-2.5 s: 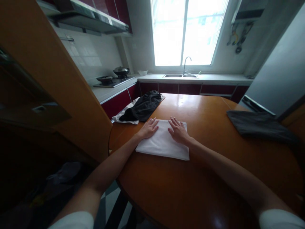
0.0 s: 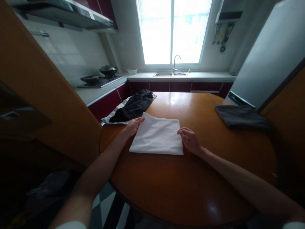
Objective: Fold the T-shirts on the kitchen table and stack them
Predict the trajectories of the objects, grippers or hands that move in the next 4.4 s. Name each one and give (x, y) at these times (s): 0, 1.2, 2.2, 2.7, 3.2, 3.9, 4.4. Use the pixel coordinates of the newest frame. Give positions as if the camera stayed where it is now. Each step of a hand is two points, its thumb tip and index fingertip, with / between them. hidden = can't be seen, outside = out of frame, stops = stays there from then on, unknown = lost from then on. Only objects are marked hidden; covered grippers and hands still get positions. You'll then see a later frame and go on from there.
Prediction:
folded white T-shirt: (159, 135) (198, 111) (248, 109) (239, 114) (237, 117) (239, 116) (239, 116)
left hand: (146, 119)/(146, 118) (171, 94)/(162, 77) (227, 95)/(220, 92) (220, 103)/(213, 100) unknown
right hand: (181, 132)/(178, 136) (219, 107)/(214, 106) (262, 92)/(264, 93) (246, 98)/(252, 98) (248, 102)/(253, 100) (238, 101)/(241, 100) (219, 104)/(219, 101)

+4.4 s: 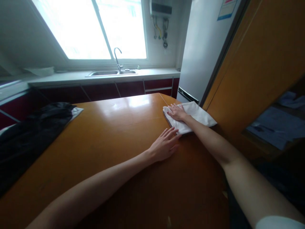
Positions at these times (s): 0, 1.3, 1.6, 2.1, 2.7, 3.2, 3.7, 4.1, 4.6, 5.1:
black Nike T-shirt: (32, 137) (32, 137) (32, 137) (32, 137) (32, 137) (32, 137) (32, 137) (32, 137) (32, 137) (28, 142)
left hand: (179, 145)/(183, 135) (108, 172)/(110, 156) unknown
right hand: (167, 111)/(168, 105) (114, 161)/(118, 148) (117, 159)/(121, 147) (118, 159)/(121, 147) (116, 160)/(119, 148) (115, 161)/(119, 148) (114, 160)/(118, 147) (115, 161)/(119, 148) (116, 160)/(120, 148) (117, 160)/(121, 148)

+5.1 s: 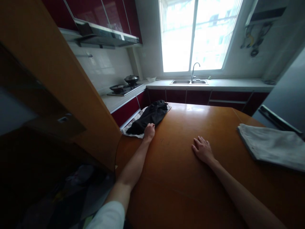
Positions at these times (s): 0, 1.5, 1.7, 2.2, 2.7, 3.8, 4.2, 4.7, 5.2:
black Nike T-shirt: (152, 115) (197, 134) (200, 133) (200, 136) (189, 130) (192, 133) (191, 132) (196, 138) (198, 138)
left hand: (155, 126)/(156, 126) (176, 141)/(179, 141) (176, 140)/(178, 139) (172, 129)/(174, 123) (164, 123)/(163, 123) (168, 152)/(172, 140) (159, 142)/(162, 140) (165, 145)/(165, 144) (165, 141)/(168, 138)
right hand: (193, 145)/(195, 139) (209, 139)/(210, 136) (192, 147)/(191, 142) (196, 163)/(189, 154) (230, 155)/(217, 148) (203, 150)/(202, 147) (197, 153)/(195, 155) (256, 151)/(252, 150) (207, 156)/(202, 150)

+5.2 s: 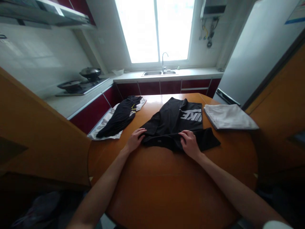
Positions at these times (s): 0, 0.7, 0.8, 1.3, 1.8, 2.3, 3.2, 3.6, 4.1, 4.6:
black Nike T-shirt: (174, 124) (172, 129) (172, 130) stops
left hand: (144, 135)/(147, 131) (126, 135)/(125, 141) (122, 137)/(120, 141) (158, 171)/(163, 168) (150, 149)/(153, 142) (155, 143)/(155, 134) (156, 113)/(153, 109) (154, 107)/(150, 104) (165, 142)/(168, 133) (171, 166)/(171, 145)
right hand: (183, 138)/(179, 134) (188, 153)/(184, 140) (191, 155)/(187, 142) (197, 170)/(193, 168) (201, 154)/(199, 144) (199, 141)/(199, 133) (188, 111)/(192, 108) (184, 104)/(188, 102) (180, 135)/(174, 128) (180, 160)/(178, 143)

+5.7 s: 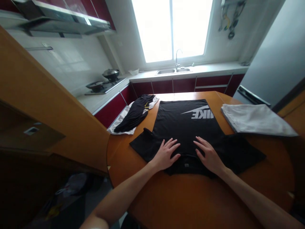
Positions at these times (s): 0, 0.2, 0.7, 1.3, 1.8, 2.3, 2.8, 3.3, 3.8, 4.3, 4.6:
left hand: (180, 155)/(182, 145) (177, 152)/(179, 143) (173, 148)/(175, 142) (132, 142)/(130, 139) (134, 144)/(131, 142) (135, 140)/(132, 138) (156, 126)/(159, 124) (169, 142)/(169, 133) (159, 134)/(164, 130) (167, 139)/(170, 134) (169, 142)/(170, 134)
right hand: (197, 149)/(191, 141) (198, 148)/(192, 141) (198, 148)/(193, 143) (199, 149)/(194, 145) (198, 149)/(194, 146) (199, 149)/(195, 147) (200, 149)/(197, 147) (200, 148)/(197, 146) (200, 148)/(197, 146) (200, 148)/(197, 146) (180, 161)/(175, 158)

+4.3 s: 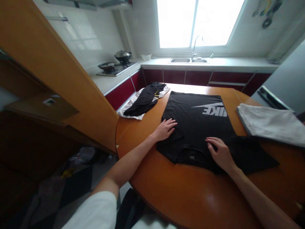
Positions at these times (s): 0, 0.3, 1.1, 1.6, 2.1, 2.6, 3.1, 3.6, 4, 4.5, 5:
left hand: (175, 130)/(178, 125) (176, 132)/(178, 125) (160, 118)/(166, 117) (173, 130)/(175, 122) unknown
right hand: (209, 143)/(205, 141) (187, 152)/(182, 149) (163, 151)/(162, 142) (163, 151)/(162, 143) (159, 160)/(157, 153) (157, 163)/(155, 155) (158, 160)/(156, 154) (159, 158)/(158, 155) (160, 156)/(160, 156) (191, 140)/(187, 142) (277, 159)/(279, 158)

